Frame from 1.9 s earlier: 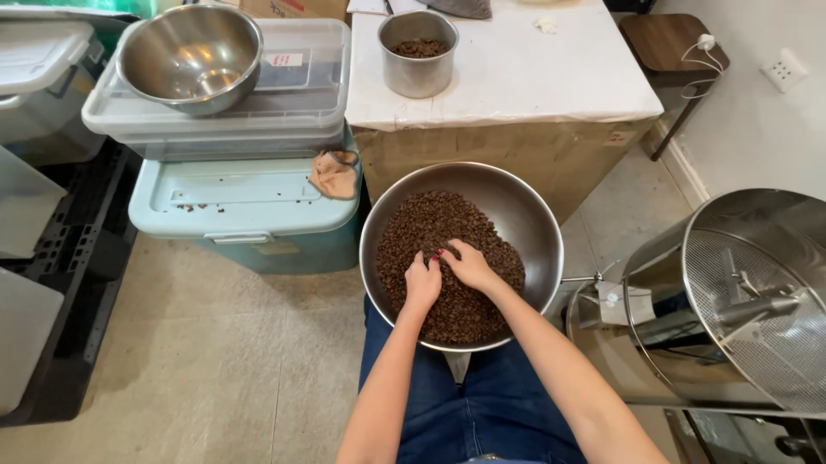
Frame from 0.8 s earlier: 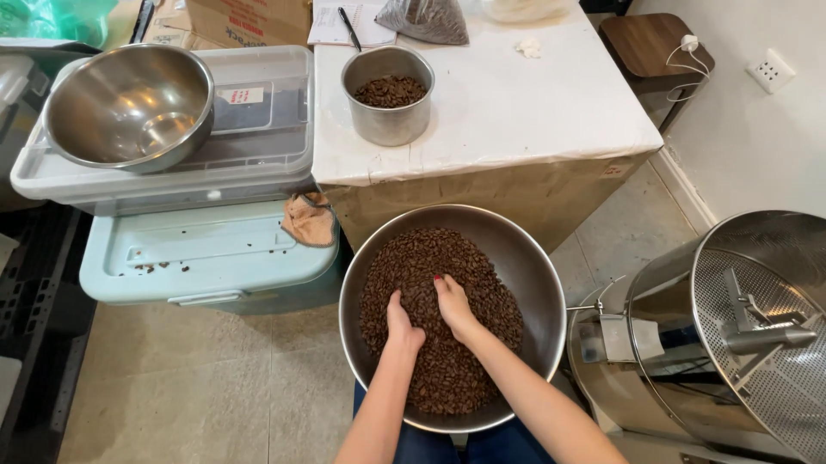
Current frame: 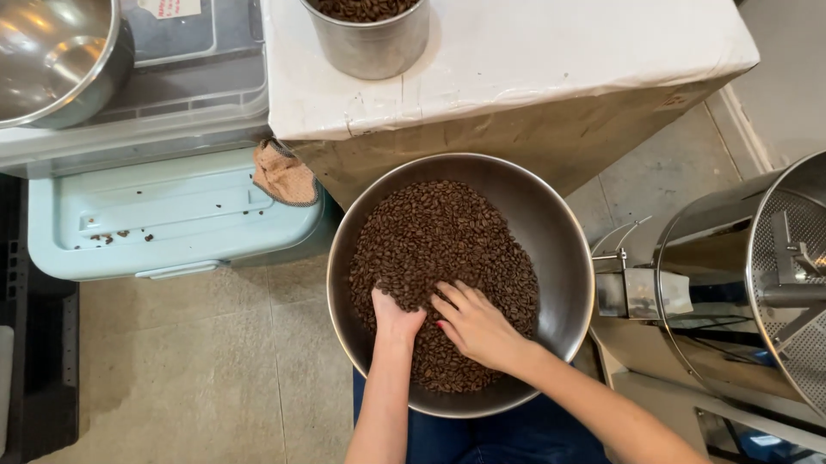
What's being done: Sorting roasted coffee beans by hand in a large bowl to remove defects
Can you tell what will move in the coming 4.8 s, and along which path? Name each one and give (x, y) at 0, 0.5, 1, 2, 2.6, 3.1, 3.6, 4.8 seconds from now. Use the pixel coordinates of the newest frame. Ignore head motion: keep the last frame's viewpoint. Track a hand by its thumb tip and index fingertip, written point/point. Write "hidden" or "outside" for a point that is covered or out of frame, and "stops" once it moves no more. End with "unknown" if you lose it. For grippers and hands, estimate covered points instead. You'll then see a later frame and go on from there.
left hand: (390, 264)/(404, 248) (384, 269)/(403, 255) (384, 269)/(403, 255) (383, 267)/(402, 258) (382, 264)/(402, 258) (385, 263)/(404, 255) (390, 269)/(404, 253) (422, 251)/(412, 259)
right hand: (440, 319)/(428, 297) (476, 236)/(467, 232) (465, 233)/(458, 225) (483, 234)/(465, 234) (467, 249)/(461, 251) (480, 241)/(468, 253) (440, 110)/(418, 128) (496, 227)/(488, 229)

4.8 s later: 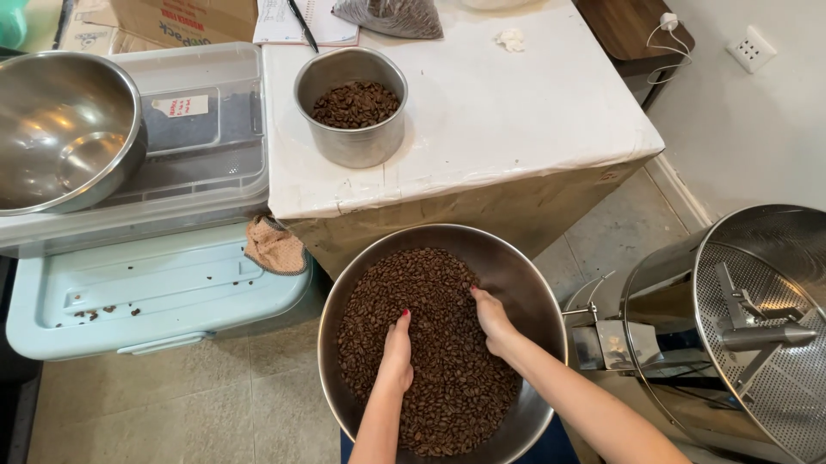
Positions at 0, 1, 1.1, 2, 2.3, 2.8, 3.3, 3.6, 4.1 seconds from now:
handful of roasted coffee beans: hidden (421, 338) (416, 338) (407, 343) (407, 345) (407, 345) (406, 347) (399, 351) (397, 350)
left hand: (407, 313)/(398, 322) (395, 318)/(411, 316) (392, 323)/(411, 317) (394, 330)/(415, 320) (394, 329)/(414, 319) (396, 326)/(414, 315) (390, 330)/(405, 318) (382, 332)/(396, 318) (383, 338)/(395, 325)
right hand: (474, 288)/(467, 289) (441, 304)/(446, 297) (436, 306)/(440, 295) (427, 311)/(424, 298) (428, 313)/(424, 298) (429, 314)/(422, 301) (435, 325)/(423, 314) (458, 357)/(451, 354) (476, 326)/(471, 321)

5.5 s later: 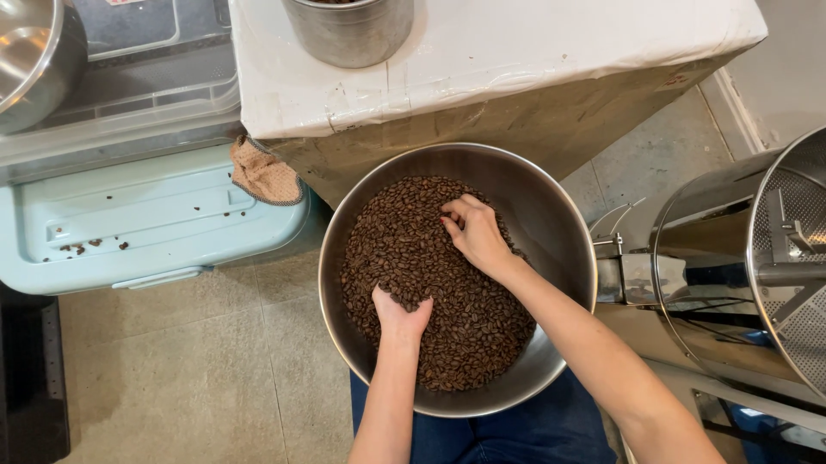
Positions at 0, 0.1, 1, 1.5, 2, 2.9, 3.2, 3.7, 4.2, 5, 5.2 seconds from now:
right hand: (447, 219)/(443, 211) (448, 220)/(442, 212) (447, 233)/(438, 230) (440, 237)/(434, 238) (440, 256)/(423, 263) (445, 256)/(432, 268) (410, 252)/(395, 247) (405, 251)/(398, 251) (479, 232)/(473, 243) (464, 277)/(452, 275) (459, 277)/(453, 280)

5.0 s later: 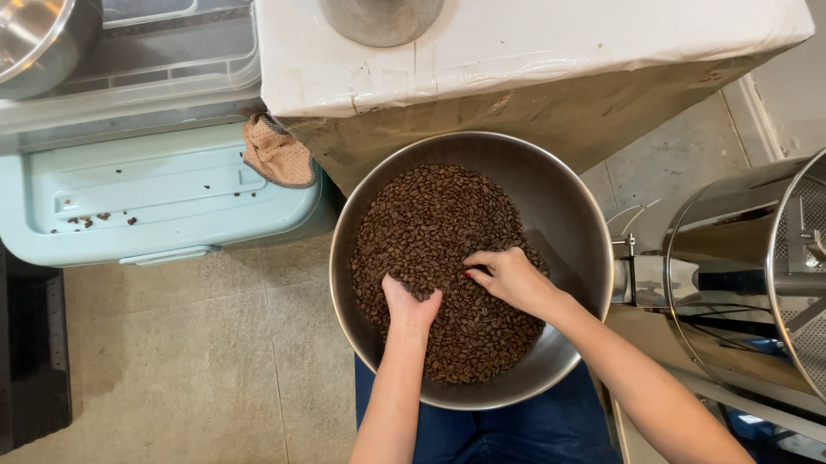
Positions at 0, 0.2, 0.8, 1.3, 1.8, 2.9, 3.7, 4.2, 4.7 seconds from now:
right hand: (476, 270)/(464, 268) (471, 270)/(465, 272) (501, 250)/(493, 268) (497, 283)/(486, 279) (506, 265)/(493, 277) (506, 236)/(490, 247) (475, 234)/(460, 230) (455, 239)/(441, 232) (442, 238)/(432, 236)

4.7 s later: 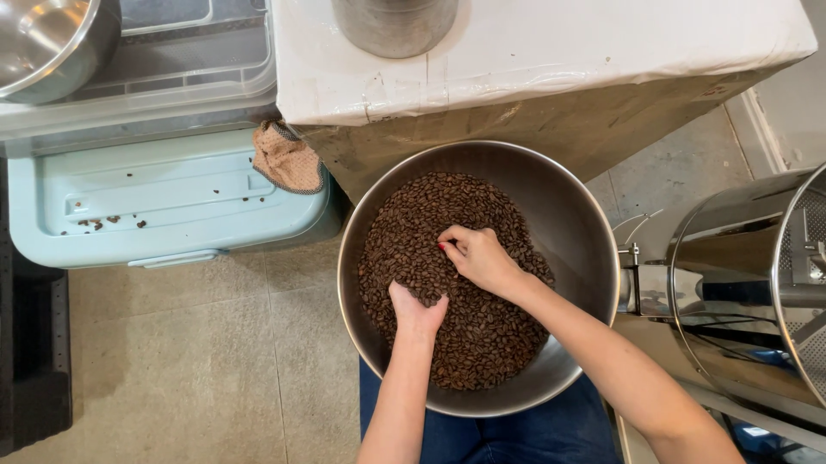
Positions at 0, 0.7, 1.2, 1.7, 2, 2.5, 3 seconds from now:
right hand: (448, 244)/(438, 242) (432, 241)/(418, 242) (418, 246)/(414, 243) (440, 233)/(432, 249) (418, 242)/(404, 239) (412, 238)/(404, 236) (416, 263)/(402, 257)

